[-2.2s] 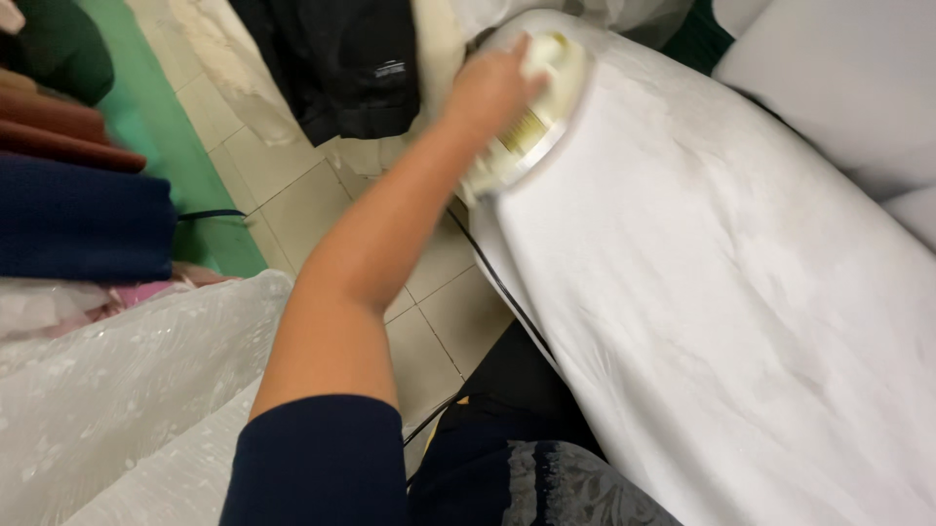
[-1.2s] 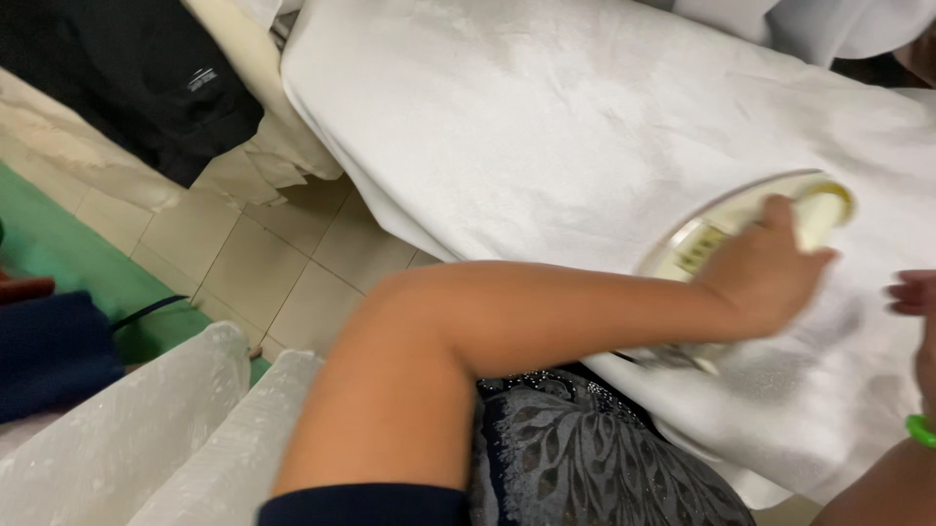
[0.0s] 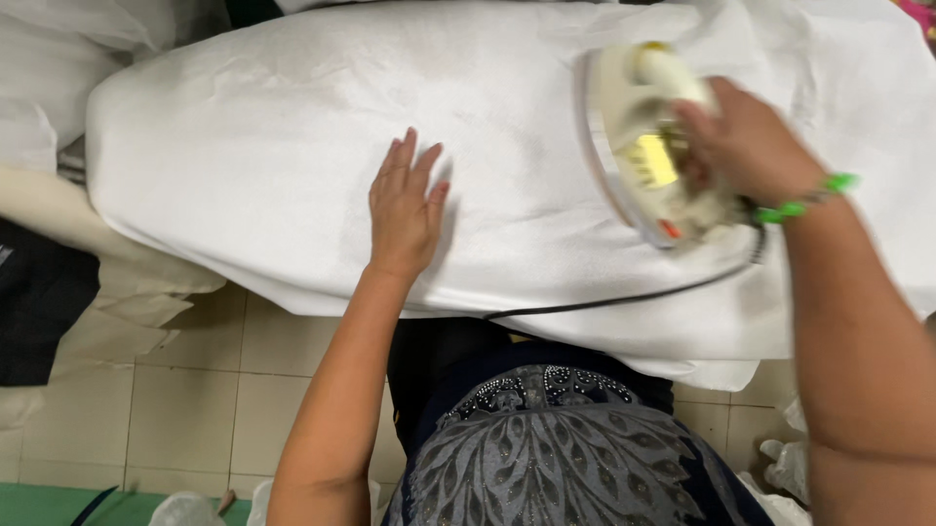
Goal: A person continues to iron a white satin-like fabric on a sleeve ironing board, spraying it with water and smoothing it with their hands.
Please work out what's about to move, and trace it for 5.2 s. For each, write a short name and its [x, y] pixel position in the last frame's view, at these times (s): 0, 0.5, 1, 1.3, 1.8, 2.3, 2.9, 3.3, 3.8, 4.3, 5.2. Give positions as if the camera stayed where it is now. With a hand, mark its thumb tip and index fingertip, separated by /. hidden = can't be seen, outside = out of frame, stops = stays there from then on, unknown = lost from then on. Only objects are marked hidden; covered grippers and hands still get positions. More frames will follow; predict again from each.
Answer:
cream electric iron: [658, 146] [659, 291] [583, 156] [617, 305] [635, 311] [545, 161] [464, 294] [447, 157] [402, 232] [611, 237] [511, 238]
white satin fabric: [505, 175] [505, 175] [505, 175] [505, 175] [461, 181] [428, 189] [411, 188] [411, 188] [411, 188] [461, 177] [510, 157]
left hand: [442, 183]/[437, 148] [472, 172]/[473, 136] [402, 132]/[423, 99] [469, 160]/[475, 122] [461, 86]/[471, 80] [376, 63]/[355, 41] [311, 327]/[328, 323] [344, 321]/[371, 311] [306, 342]/[335, 330] [426, 279]/[434, 287] [436, 308]/[438, 316]
right hand: [677, 106]/[685, 119] [678, 312]/[676, 265] [589, 155]/[599, 131] [665, 331]/[653, 311] [683, 353]/[676, 340] [552, 152]/[574, 140] [494, 310]/[483, 293] [458, 155]/[457, 130] [402, 237]/[402, 209] [638, 244]/[635, 229] [522, 247]/[509, 211]

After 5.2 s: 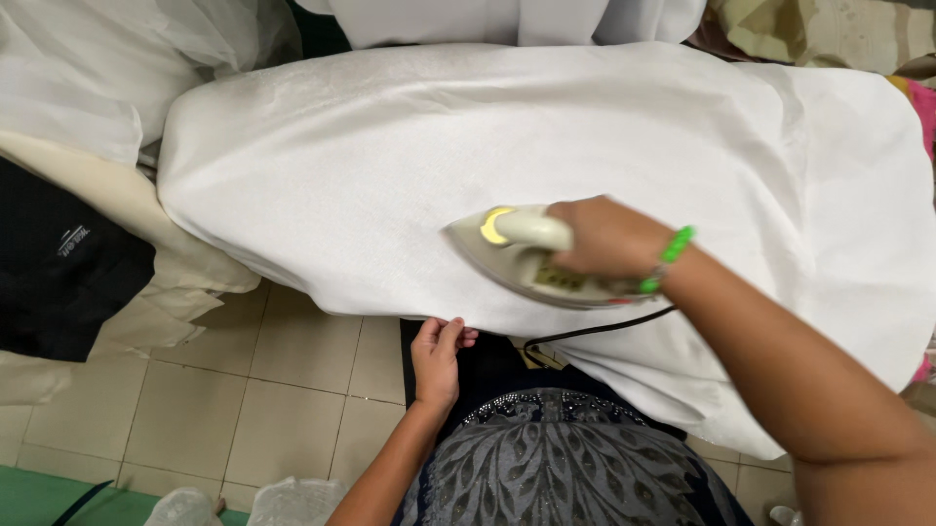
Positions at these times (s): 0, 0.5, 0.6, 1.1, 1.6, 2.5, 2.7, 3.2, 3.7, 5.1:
cream electric iron: [544, 256] [714, 180] [741, 199] [740, 295] [827, 206] [809, 206] [768, 307] [779, 119] [714, 299] [828, 245]
white satin fabric: [548, 183] [535, 204] [530, 204] [529, 221] [527, 218] [517, 222] stops
left hand: [461, 320]/[462, 327] [458, 320]/[459, 332] [454, 328]/[455, 338] [433, 358]/[435, 362] [424, 340]/[415, 338] [544, 270]/[536, 224] [544, 269]/[537, 224] [541, 265]/[532, 225] [533, 260]/[520, 238] [517, 270]/[500, 233]
right hand: [554, 265]/[543, 232] [729, 164]/[733, 176] [751, 183]/[764, 194] [764, 298]/[768, 289] [844, 194]/[889, 187] [816, 206]/[838, 223] [794, 320]/[797, 313] [797, 109]/[809, 114] [760, 314]/[740, 283] [864, 247]/[870, 231]

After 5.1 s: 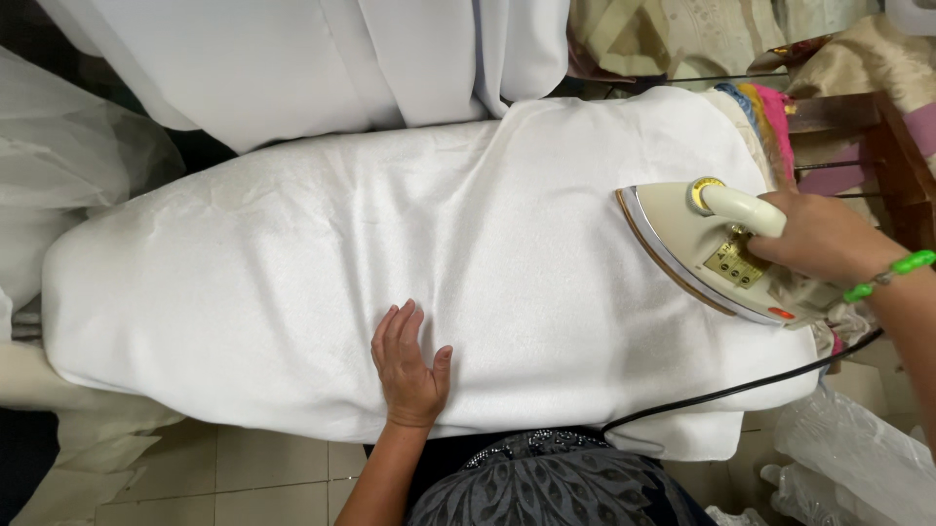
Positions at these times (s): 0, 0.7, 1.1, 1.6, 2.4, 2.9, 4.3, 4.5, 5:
cream electric iron: [724, 248] [760, 231] [744, 366] [900, 248] [832, 182] [871, 189] stops
white satin fabric: [446, 275] [446, 275] [446, 275] [446, 275] [446, 275] [446, 275] [530, 229] [526, 219] [514, 238]
left hand: [445, 349]/[420, 313] [444, 341]/[420, 306] [453, 332]/[427, 296] [457, 327]/[433, 293] [457, 332]/[433, 297] [456, 329]/[430, 297] [213, 256]/[189, 301] [224, 258]/[210, 276] [241, 391]/[246, 385]
right hand: [752, 246]/[755, 228] [784, 229]/[797, 224] [794, 371]/[770, 355] outside [874, 119]/[922, 100] [818, 133]/[859, 92] unknown

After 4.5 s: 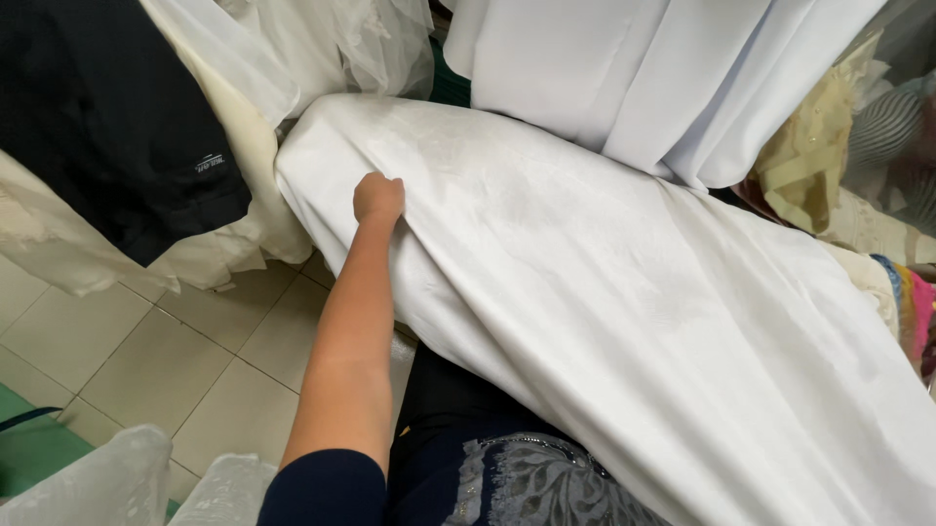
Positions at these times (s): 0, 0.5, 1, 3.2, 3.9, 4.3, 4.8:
white satin fabric: [622, 300] [606, 304] [581, 321] [564, 311] [580, 300] [584, 300] [573, 298]
left hand: [405, 177]/[384, 186] [362, 269]/[363, 270] [362, 279]/[361, 279] [345, 268]/[347, 268] [331, 280]/[339, 281] [346, 265]/[350, 277] [313, 263]/[323, 263]

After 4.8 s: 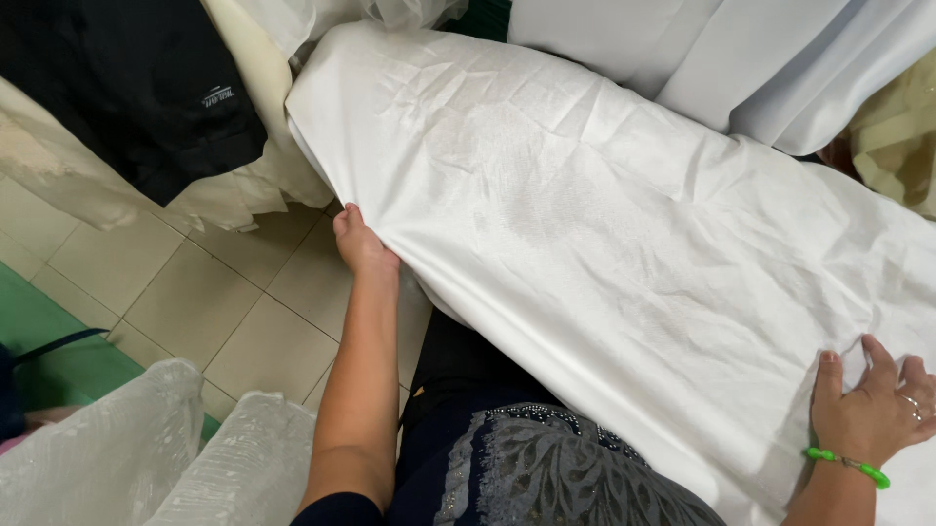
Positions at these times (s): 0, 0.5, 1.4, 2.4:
left hand: [349, 206]/[359, 207] [410, 239]/[412, 239] [404, 266]/[411, 270] [417, 271]/[409, 299]
right hand: [828, 358]/[870, 342] [862, 365]/[920, 373] outside outside

